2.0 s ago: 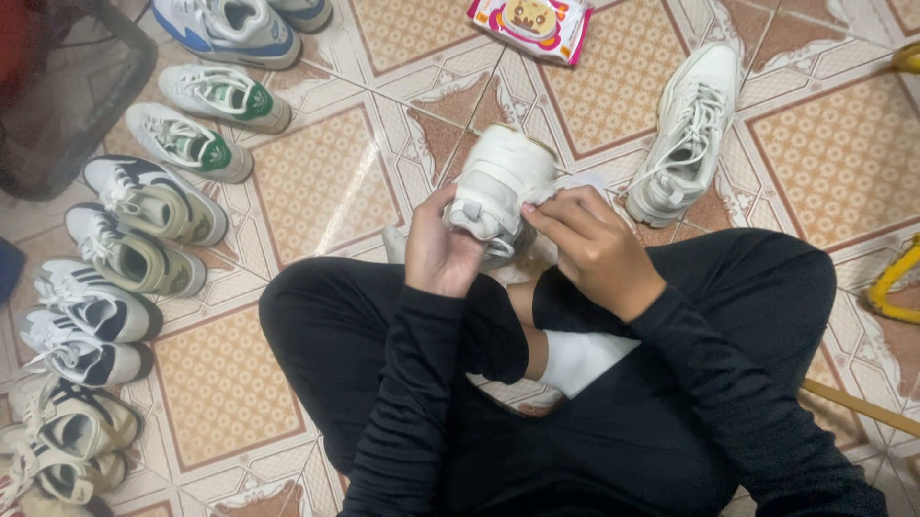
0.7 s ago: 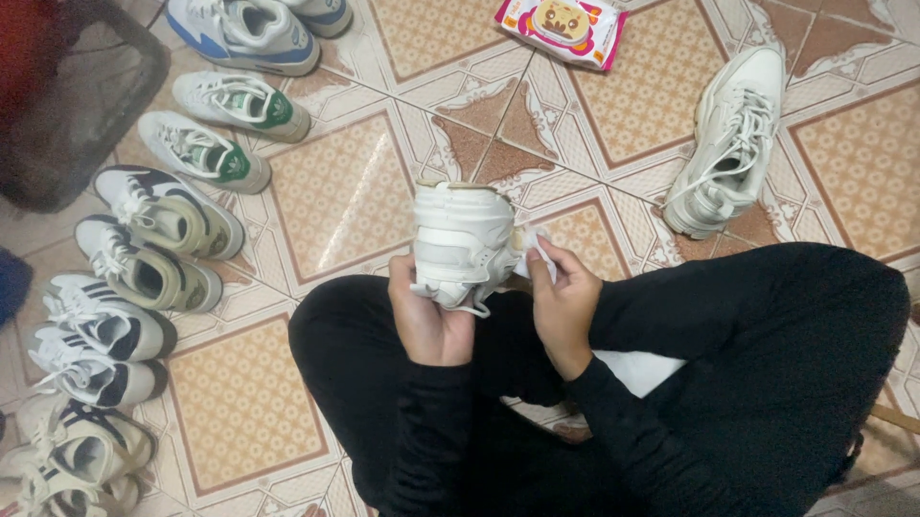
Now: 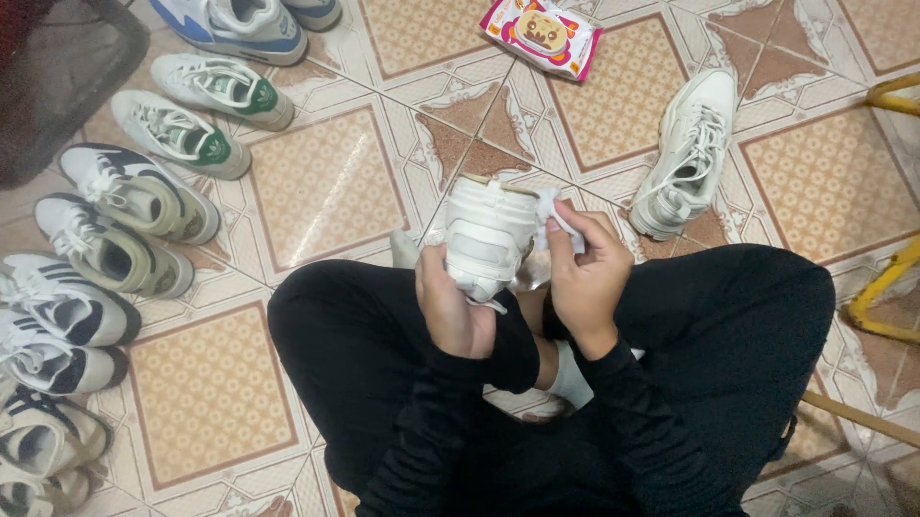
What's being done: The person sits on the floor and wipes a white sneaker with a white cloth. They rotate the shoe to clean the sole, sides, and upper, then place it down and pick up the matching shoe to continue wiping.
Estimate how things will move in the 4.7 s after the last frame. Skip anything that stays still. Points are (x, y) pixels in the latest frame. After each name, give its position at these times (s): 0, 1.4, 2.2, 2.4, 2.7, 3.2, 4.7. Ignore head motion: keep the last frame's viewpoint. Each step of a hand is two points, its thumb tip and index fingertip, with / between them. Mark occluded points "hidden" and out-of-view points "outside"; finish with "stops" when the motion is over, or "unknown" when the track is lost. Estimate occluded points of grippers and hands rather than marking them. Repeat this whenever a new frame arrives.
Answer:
white sneaker: (489, 237) (519, 292) (526, 299) (521, 296) (529, 300) (516, 286) (441, 227)
white wiping cloth: (555, 220) (638, 253) (570, 276) (570, 318) (571, 322) hidden (510, 257)
left hand: (447, 246)/(440, 236) (477, 281)/(469, 270) (496, 291)/(481, 278) (495, 290)/(477, 283) (508, 294)/(488, 286) (530, 308)/(502, 301) (407, 247)/(405, 251)
right hand: (552, 220)/(556, 199) (651, 252)/(649, 235) (596, 284)/(579, 279) (591, 332)/(578, 330) (607, 324)/(583, 324) (562, 331)/(532, 314) (516, 268)/(505, 262)

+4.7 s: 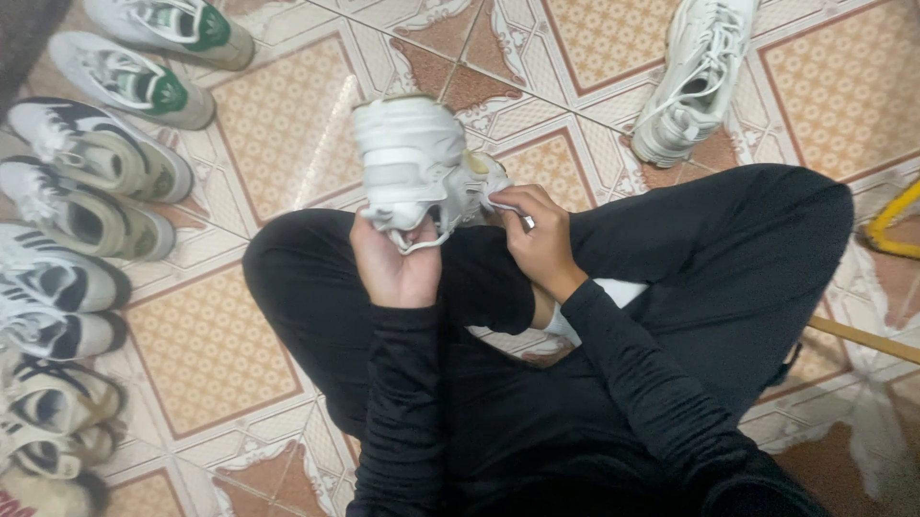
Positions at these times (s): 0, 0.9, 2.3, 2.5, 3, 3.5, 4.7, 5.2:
white sneaker: (417, 165) (405, 178) (497, 193) (497, 188) (617, 233) (648, 249) (539, 124) (550, 146)
white wiping cloth: (496, 194) (510, 198) (520, 170) (512, 198) (585, 147) (634, 226) (708, 155) hidden
left hand: (382, 190)/(379, 195) (355, 199)/(364, 198) (523, 283)/(512, 285) (531, 295)/(518, 304) (614, 349)/(627, 339) (643, 353)/(647, 359) (577, 157)/(565, 165) (595, 153)/(589, 152)
right hand: (503, 205)/(491, 199) (512, 203)/(502, 192) (520, 176)/(508, 173) (512, 195)/(495, 196) (612, 152)/(591, 148) (668, 240)/(633, 229) (718, 130)/(735, 114) unknown

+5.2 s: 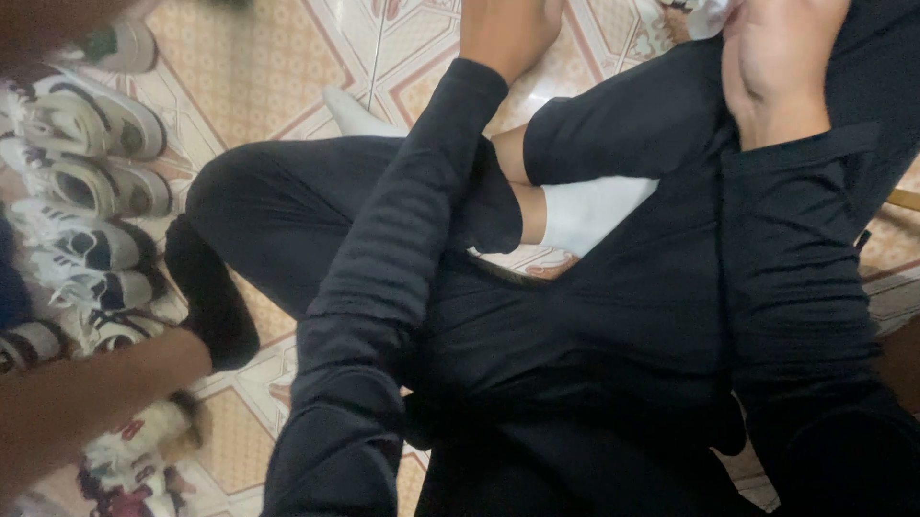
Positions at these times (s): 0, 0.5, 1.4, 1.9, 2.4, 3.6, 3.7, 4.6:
white sneaker: outside outside outside outside outside (578, 42) (523, 111) (422, 157)
white wiping cloth: hidden hidden hidden hidden outside outside outside (661, 9)
left hand: (547, 2)/(536, 2) (568, 191)/(571, 131) (477, 253)/(467, 184) (488, 236)/(488, 192) (527, 199)/(482, 125) (436, 84)/(424, 66) (420, 141)/(410, 137) (410, 225)/(403, 215)

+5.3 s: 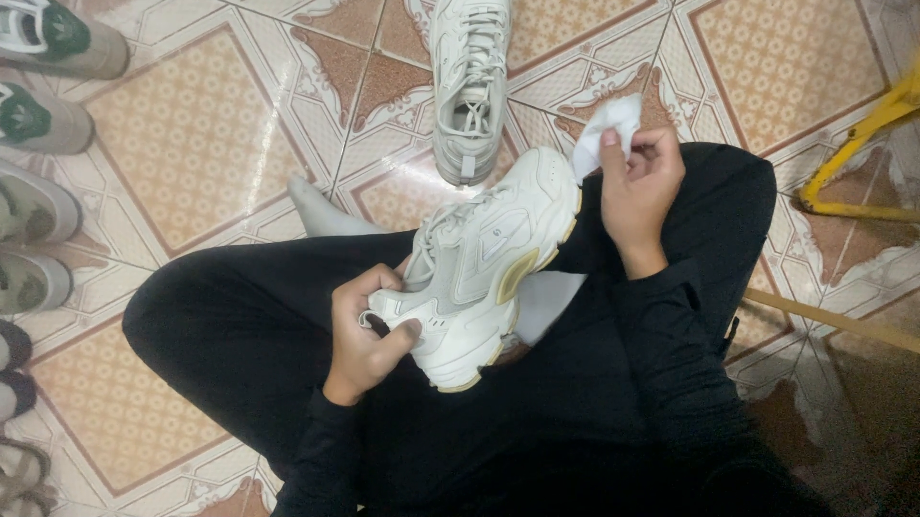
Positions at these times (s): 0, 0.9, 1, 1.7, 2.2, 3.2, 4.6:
white sneaker: (486, 269) (492, 270) (497, 270) (493, 258) (485, 251) (478, 252) (491, 248)
white wiping cloth: (607, 132) (585, 180) (584, 197) (495, 300) (527, 223) (498, 281) (488, 351)
left hand: (412, 320)/(402, 311) (446, 317)/(413, 323) (457, 313)/(421, 329) (431, 293)/(410, 327) (422, 278)/(409, 316) (409, 269)/(409, 314) (420, 260)/(422, 304)
right hand: (616, 133)/(630, 142) (592, 203)/(587, 200) (593, 217)/(586, 212) (513, 315)/(506, 318) (548, 233)/(538, 227) (517, 288)/(507, 289) (501, 352)/(489, 348)

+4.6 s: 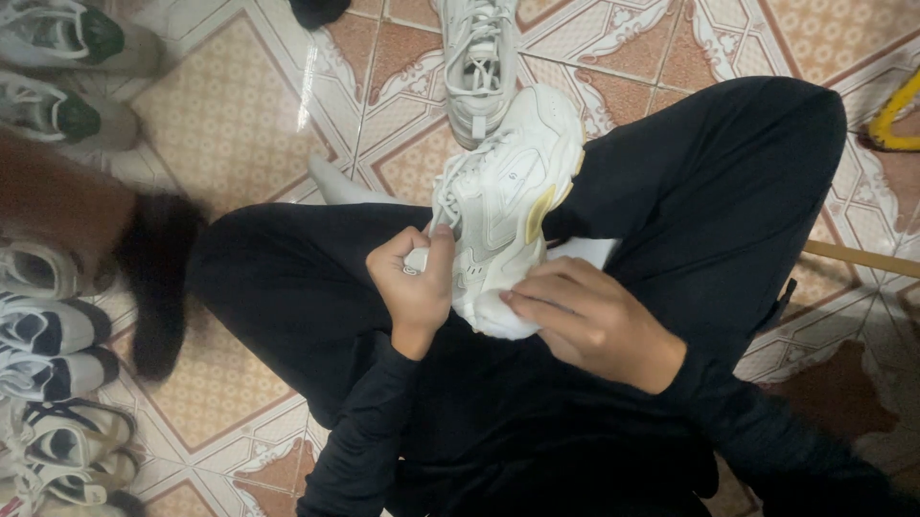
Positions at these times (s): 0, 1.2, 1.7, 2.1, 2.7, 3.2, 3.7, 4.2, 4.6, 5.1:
white sneaker: (506, 208) (498, 441) (529, 416) (518, 286) (534, 323) (533, 320) (553, 312) (511, 257) (474, 225) (450, 227)
white wiping cloth: (506, 312) (573, 437) (592, 432) (570, 307) (632, 300) (625, 255) (590, 311) (530, 246) (476, 214) (497, 315)
left hand: (436, 225)/(441, 269) (529, 255)/(468, 310) (566, 279)/(504, 353) (527, 204)/(500, 265) (486, 267)/(506, 262) (487, 244)/(497, 300) (530, 239)/(515, 294) (489, 140)/(490, 194) (391, 150)/(404, 161) (367, 159)/(388, 169)
right hand: (520, 313)/(506, 308) (573, 440)/(564, 412) (598, 422)/(580, 418) (568, 328)/(560, 311) (653, 314)/(624, 314) (617, 279)/(605, 274) (613, 295)/(575, 299) (564, 243)/(565, 240) (518, 204)/(484, 209) (526, 300)/(509, 305)

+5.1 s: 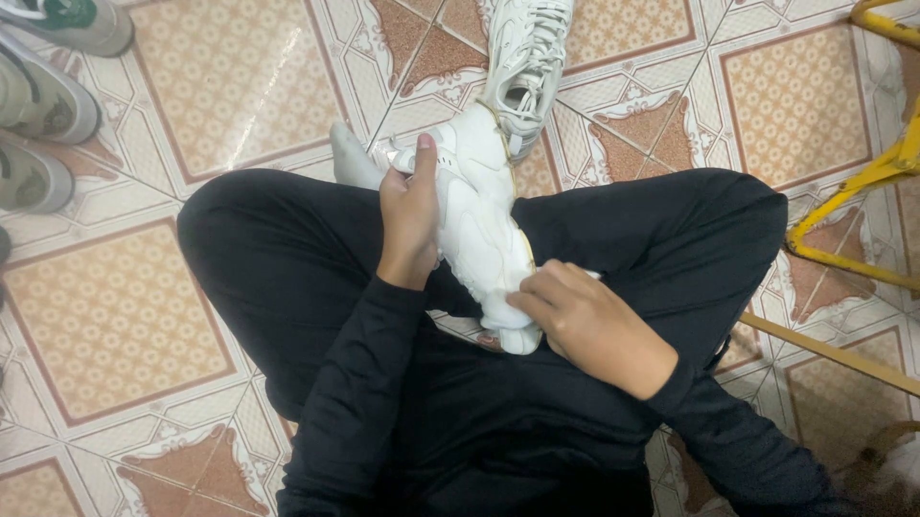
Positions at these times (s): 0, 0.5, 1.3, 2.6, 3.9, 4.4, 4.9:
white sneaker: (474, 223) (478, 223) (492, 230) (501, 239) (502, 242) (630, 156) (575, 120)
white wiping cloth: (509, 312) (522, 353) (511, 240) (534, 265) (548, 244) (714, 166) (642, 136)
left hand: (423, 137)/(423, 154) (404, 140)/(416, 172) (440, 150)/(432, 159) (454, 145)/(471, 157) (464, 147)/(476, 154) (554, 154)/(525, 199) (564, 185)/(550, 186)
right hand: (540, 302)/(521, 305) (549, 348)/(528, 339) (536, 229)/(515, 233) (563, 255)/(533, 265) (556, 244)/(546, 251) (687, 179)/(699, 169) (646, 120)/(644, 139)

